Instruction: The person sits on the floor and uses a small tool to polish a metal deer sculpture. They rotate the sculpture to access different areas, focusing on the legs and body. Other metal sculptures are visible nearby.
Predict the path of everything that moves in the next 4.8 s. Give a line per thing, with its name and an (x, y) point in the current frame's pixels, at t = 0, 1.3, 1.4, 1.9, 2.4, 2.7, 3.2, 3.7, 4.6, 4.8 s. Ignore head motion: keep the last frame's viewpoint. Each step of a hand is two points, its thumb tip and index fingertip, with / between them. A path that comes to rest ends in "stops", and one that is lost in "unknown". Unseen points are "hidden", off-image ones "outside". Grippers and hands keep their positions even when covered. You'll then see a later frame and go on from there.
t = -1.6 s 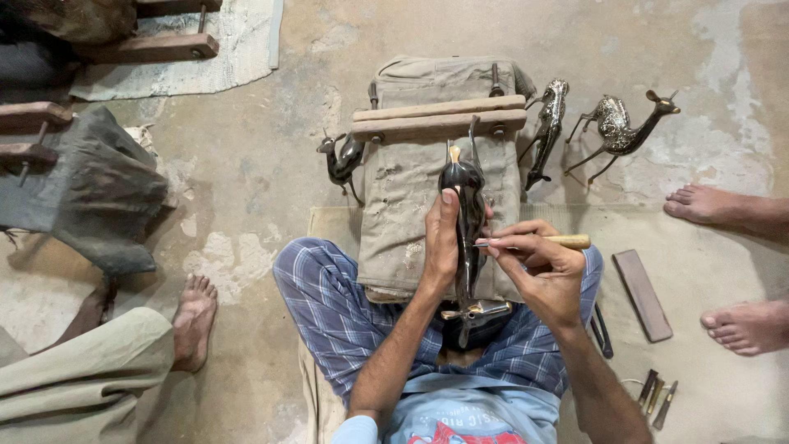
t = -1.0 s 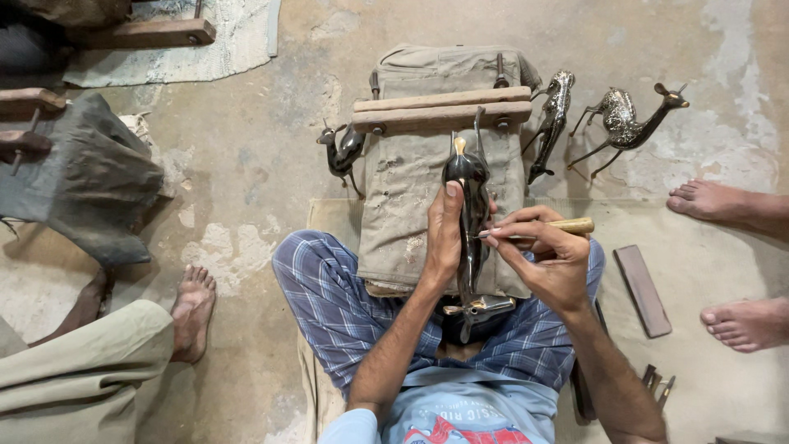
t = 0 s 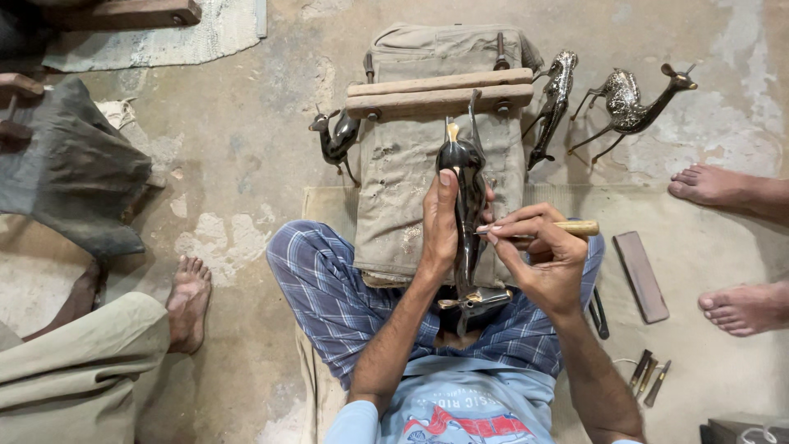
dark polished metal deer sculpture: (466, 189) (463, 185) (463, 185) (460, 187) (459, 185) (457, 185) (449, 197) stops
small wooden-handled metal tool: (539, 231) (537, 221) (535, 220) (532, 222) (532, 218) (531, 216) (534, 214) (523, 216) (518, 208) (515, 206)
left hand: (440, 175)/(477, 174) (432, 174)/(478, 184) (433, 173)/(484, 193) (427, 174)/(477, 192) (426, 175)/(477, 191) (425, 172)/(473, 184) (398, 169)/(439, 166) (426, 194)/(422, 165) (422, 143)/(421, 150) (422, 143)/(423, 150)
right hand: (492, 235)/(497, 229) (489, 228)/(494, 220) (489, 225)/(495, 218) (490, 227)/(494, 221) (487, 225)/(491, 219) (491, 225)/(493, 220) (497, 225)/(498, 216) (494, 227)/(493, 220) (488, 222)/(486, 215) (486, 221)/(484, 213)

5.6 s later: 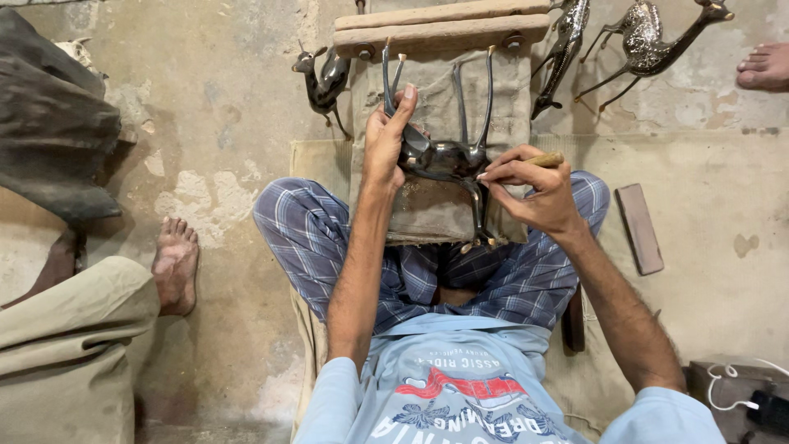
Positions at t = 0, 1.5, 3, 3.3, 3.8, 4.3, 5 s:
small wooden-handled metal tool: (520, 169) (530, 192) (517, 154) (518, 156) (520, 160) (526, 169) (531, 180)

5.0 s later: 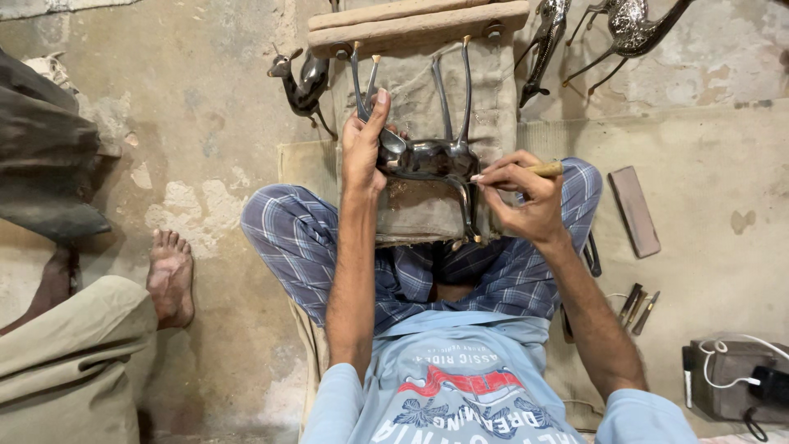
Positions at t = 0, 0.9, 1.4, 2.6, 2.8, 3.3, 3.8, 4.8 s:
dark polished metal deer sculpture: (429, 159) (431, 160) (429, 160) (452, 150) stops
small wooden-handled metal tool: (517, 174) (523, 193) (522, 196) (551, 119) (544, 117) stops
left hand: (382, 96)/(385, 103) (381, 99)/(380, 107) (378, 100)/(378, 111) (387, 85)/(379, 66) stops
right hand: (481, 185)/(480, 178) (491, 196)/(491, 193) (491, 200)/(493, 196) (509, 128)/(513, 117) (502, 122)/(503, 114) (503, 112)/(503, 106) (503, 123)/(501, 119) (506, 132)/(504, 127)

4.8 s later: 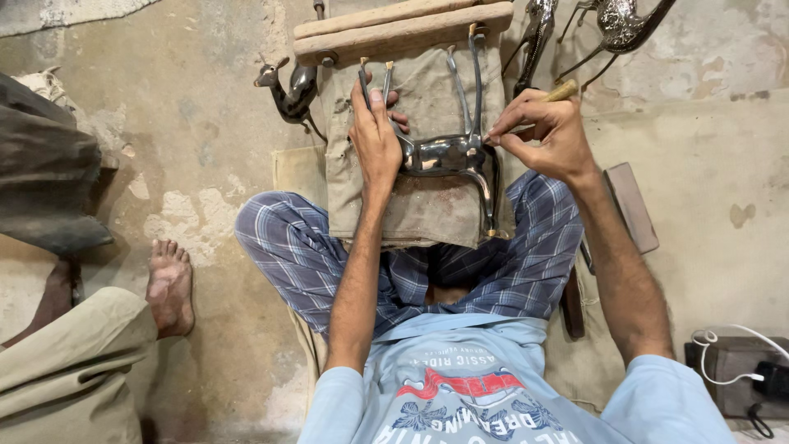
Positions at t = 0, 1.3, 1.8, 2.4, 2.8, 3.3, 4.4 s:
small wooden-handled metal tool: (531, 116) (543, 127) (548, 135) (551, 153) (551, 161) (552, 174) (548, 195)
right hand: (496, 134)/(495, 130) (510, 145)/(507, 139) (513, 149)/(514, 143) (514, 158)/(516, 155) (515, 162)/(517, 159) (516, 171)/(520, 167) (513, 188)/(517, 184)

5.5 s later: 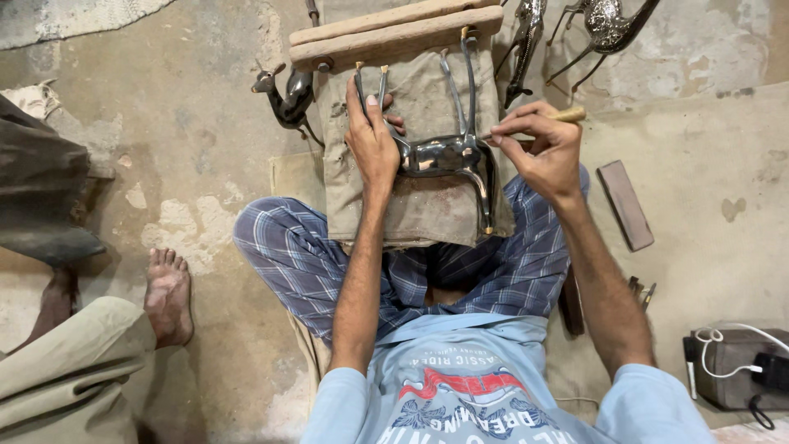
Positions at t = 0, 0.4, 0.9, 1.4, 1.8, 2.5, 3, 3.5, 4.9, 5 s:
small wooden-handled metal tool: (535, 126) (524, 115) (520, 115) (519, 115) (518, 113) (520, 115) (529, 118) (533, 124) (545, 161) (544, 159)
right hand: (498, 137)/(498, 130) (488, 130)/(488, 123) (484, 129)/(485, 123) (487, 137)/(486, 130) (489, 138)/(487, 132) (499, 138)/(493, 136) (502, 143)/(498, 138) (505, 147)/(504, 138) (513, 165)/(515, 162) (512, 161)/(515, 157)

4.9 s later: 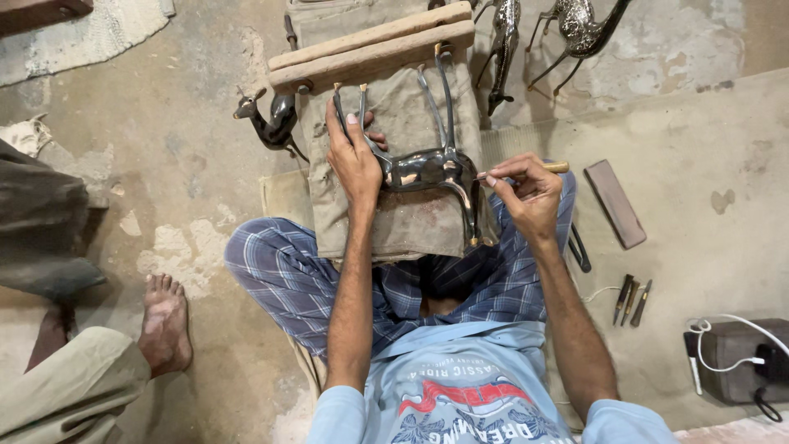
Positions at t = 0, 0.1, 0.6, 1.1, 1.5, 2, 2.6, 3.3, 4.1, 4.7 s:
small wooden-handled metal tool: (523, 173) (522, 171) (523, 182) (520, 190) (521, 196) (522, 204) (523, 209) (512, 208) (532, 200) (484, 216)
left hand: (350, 118)/(332, 95) (351, 117)/(331, 97) (351, 118)/(332, 97) (349, 120)/(331, 96) (350, 120)/(332, 97) (351, 120)/(333, 98) (352, 120)/(333, 98) (352, 120)/(334, 97) (361, 118)/(343, 91) (374, 101)/(366, 73)
right hand: (493, 178)/(494, 175) (491, 174)/(494, 170) (492, 184)/(494, 180) (490, 192)/(493, 190) (492, 197)/(494, 194) (490, 206)/(493, 202) (491, 211)/(492, 207) (480, 212)/(477, 202) (497, 213)/(498, 206) (462, 240)/(454, 233)

